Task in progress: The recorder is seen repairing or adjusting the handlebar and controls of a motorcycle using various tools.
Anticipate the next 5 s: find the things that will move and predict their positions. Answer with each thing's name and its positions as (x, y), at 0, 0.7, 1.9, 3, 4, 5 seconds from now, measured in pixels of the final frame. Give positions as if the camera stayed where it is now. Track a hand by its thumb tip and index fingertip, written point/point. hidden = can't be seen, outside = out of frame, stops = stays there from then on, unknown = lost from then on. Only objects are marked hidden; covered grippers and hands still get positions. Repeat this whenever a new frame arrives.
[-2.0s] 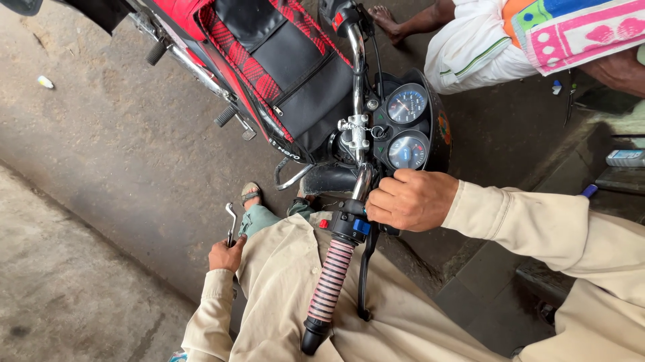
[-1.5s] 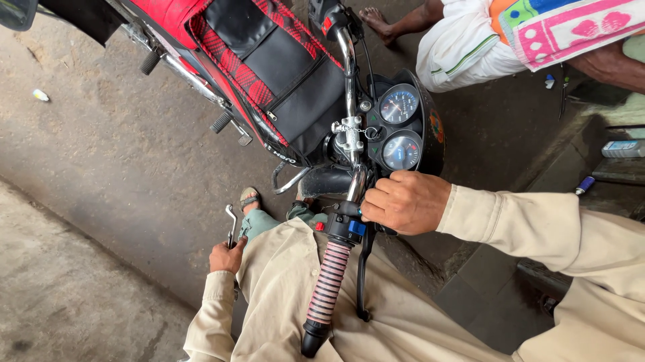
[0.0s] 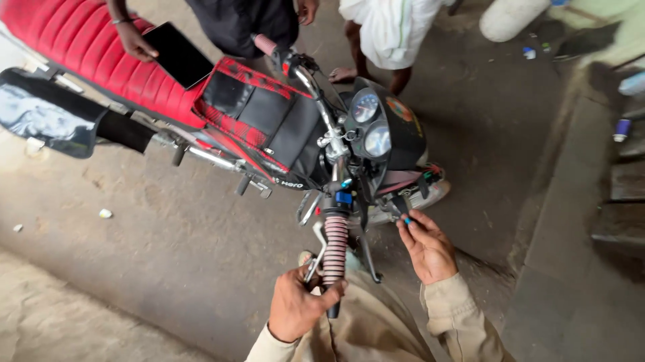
silver ring spanner: (311, 269) (238, 288) (166, 286) (160, 266) (149, 286) (152, 287)
small blue metal bolt: (406, 219) (436, 228) (405, 158) (407, 100) (382, 102) hidden
motorcycle handlebar with striped grips: (335, 144) (338, 160) (333, 191) (335, 196) (331, 216) (336, 215)
left hand: (342, 288)/(326, 287) (277, 290)/(257, 295) (192, 274)/(186, 283) (187, 257)/(176, 254) (175, 275)/(169, 281) (179, 274)/(172, 274)
right hand: (414, 227)/(413, 216) (445, 236)/(436, 224) (414, 156)/(409, 155) (416, 100)/(415, 92) (383, 108)/(387, 99) (377, 107)/(391, 106)

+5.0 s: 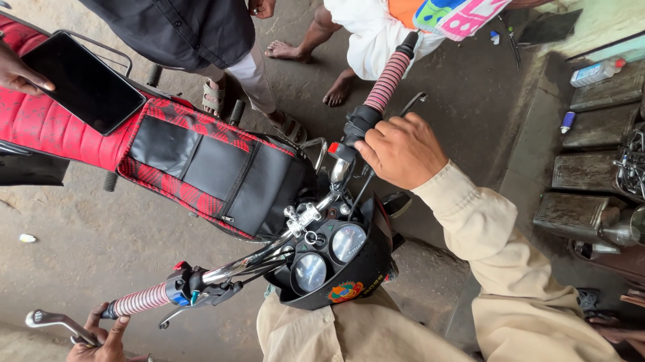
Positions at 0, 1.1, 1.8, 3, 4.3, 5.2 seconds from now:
silver ring spanner: (89, 339) (90, 335) (86, 336) (91, 339) outside outside
small blue metal bolt: (195, 297) (195, 297) (195, 297) (195, 297) (195, 297) (202, 322)
small blue metal bolt: hidden (360, 144) (355, 143) (361, 153) (322, 102) (322, 102)
motorcycle handlebar with striped grips: (303, 219) (302, 217) (300, 217) (303, 223) (312, 243) (269, 230)
left hand: (122, 316)/(113, 317) (124, 313)/(120, 336) (123, 316)/(115, 340) (125, 320)/(115, 324) (160, 348)/(142, 351) (141, 358)/outside
right hand: (359, 148)/(378, 148) (361, 149)/(371, 142) (358, 148)/(373, 143) (364, 154)/(366, 144) (369, 304)/(368, 273) (207, 328)/(200, 318)

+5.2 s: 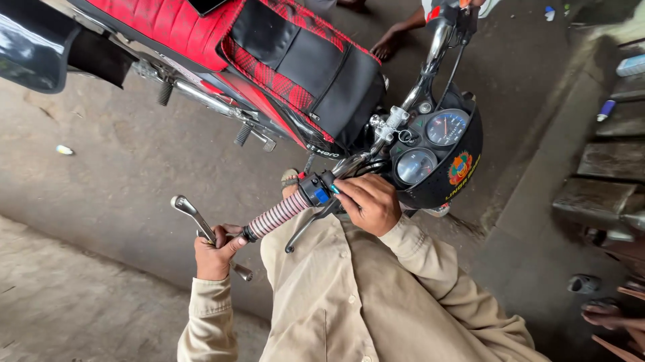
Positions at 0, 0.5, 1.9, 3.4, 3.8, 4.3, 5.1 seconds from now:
silver ring spanner: (211, 237) (214, 230) (215, 217) (198, 216) (165, 231) (170, 176) (166, 191)
small blue metal bolt: (334, 189) (335, 187) (348, 179) (348, 179) (335, 187) (330, 177) (339, 169)
motorcycle handlebar with striped grips: (390, 124) (392, 121) (401, 120) (399, 113) stops
left hand: (244, 239)/(221, 250) (248, 236)/(223, 242) (243, 227)/(221, 231) (217, 203)/(215, 217) (187, 232)/(173, 241) (188, 180)/(173, 189) (185, 195)/(168, 203)
right hand: (339, 193)/(338, 181) (336, 185)/(338, 179) (348, 199)/(354, 194) (342, 227)/(346, 221) (329, 185)/(340, 177) (329, 180)/(334, 174) (334, 171)/(344, 174)

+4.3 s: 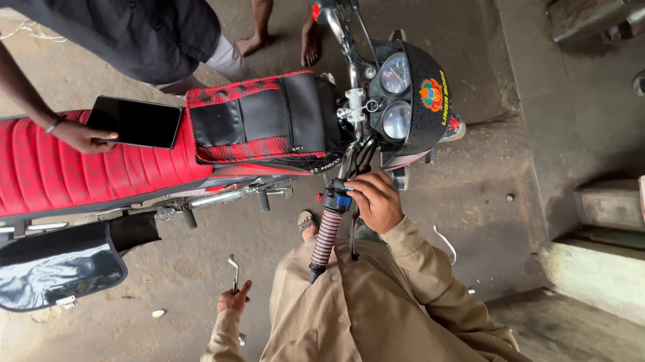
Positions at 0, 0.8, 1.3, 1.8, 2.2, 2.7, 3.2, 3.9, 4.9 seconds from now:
silver ring spanner: (236, 290) (242, 303) (243, 298) (242, 303) (242, 299) (248, 301) (250, 291) (256, 293) (255, 299)
left hand: (251, 282)/(246, 298) (258, 295)/(251, 312) (259, 291)/(252, 308) (256, 297)/(250, 314) (257, 293)/(250, 308) (263, 295)/(255, 312) (265, 285)/(257, 302) (270, 286)/(263, 303) (269, 292)/(262, 308)
right hand: (350, 191)/(350, 183) (347, 181)/(356, 177) (354, 184)/(349, 176) (363, 183)/(350, 173) (359, 188)/(354, 177) (356, 187)/(355, 178) (341, 184)/(356, 176) (360, 184)/(357, 173) (354, 181)/(363, 177)

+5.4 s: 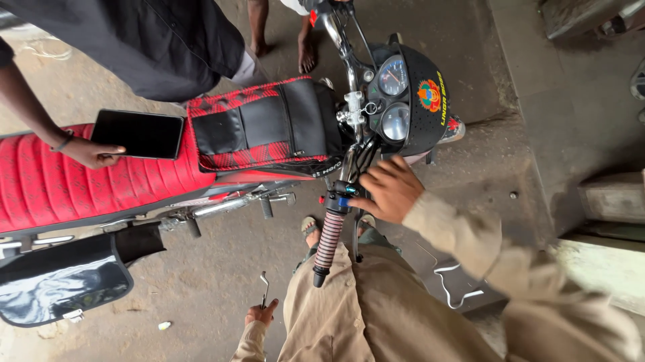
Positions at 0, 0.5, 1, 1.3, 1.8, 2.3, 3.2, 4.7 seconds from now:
silver ring spanner: (263, 306) (261, 303) (265, 303) (269, 309) (285, 323) outside (335, 361) (324, 337)
small blue metal bolt: (351, 190) (351, 190) (351, 190) (351, 190) (351, 190) (351, 190) (361, 207) (372, 214)
left hand: (278, 298)/(271, 315) (275, 297)/(267, 313) (274, 293)/(273, 308) (278, 300)/(277, 316) (291, 312)/(295, 329) (339, 358)/outside (339, 351)/outside (331, 328)/(334, 341)
right hand: (350, 204)/(369, 189) (388, 268)/(399, 268) (399, 251)/(395, 247) (394, 243)/(389, 241) (381, 227)/(383, 222) (371, 211)/(371, 205) (365, 207)/(361, 198) (405, 242)/(406, 237)

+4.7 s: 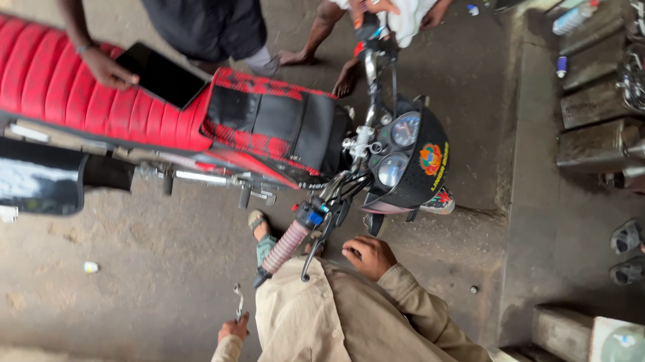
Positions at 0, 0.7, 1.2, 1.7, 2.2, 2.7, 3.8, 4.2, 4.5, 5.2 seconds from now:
silver ring spanner: (239, 317) (238, 303) (238, 315) (236, 311) (232, 318) (236, 314) (232, 314) (221, 307) (207, 291) (193, 286)
small blue metal bolt: (324, 209) (324, 209) (323, 203) (322, 210) hidden hidden (314, 201) (314, 201) (314, 201) (314, 210)
left hand: (249, 311)/(246, 325) (248, 295)/(244, 309) (249, 306)/(240, 323) (245, 304)/(241, 320) (244, 310)/(236, 326) (242, 318)/(248, 308) (244, 306)/(238, 323) (232, 302)/(226, 319) (219, 285)/(213, 301) (206, 283)/(200, 295)
right hand: (345, 251)/(347, 247) (328, 232)/(329, 206) (332, 221)/(330, 202) (327, 215)/(324, 206) (327, 218)/(320, 209) (325, 213)/(323, 207) (345, 267)/(347, 259) (380, 281)/(377, 277) (347, 240)/(350, 239) (312, 215)/(319, 206)

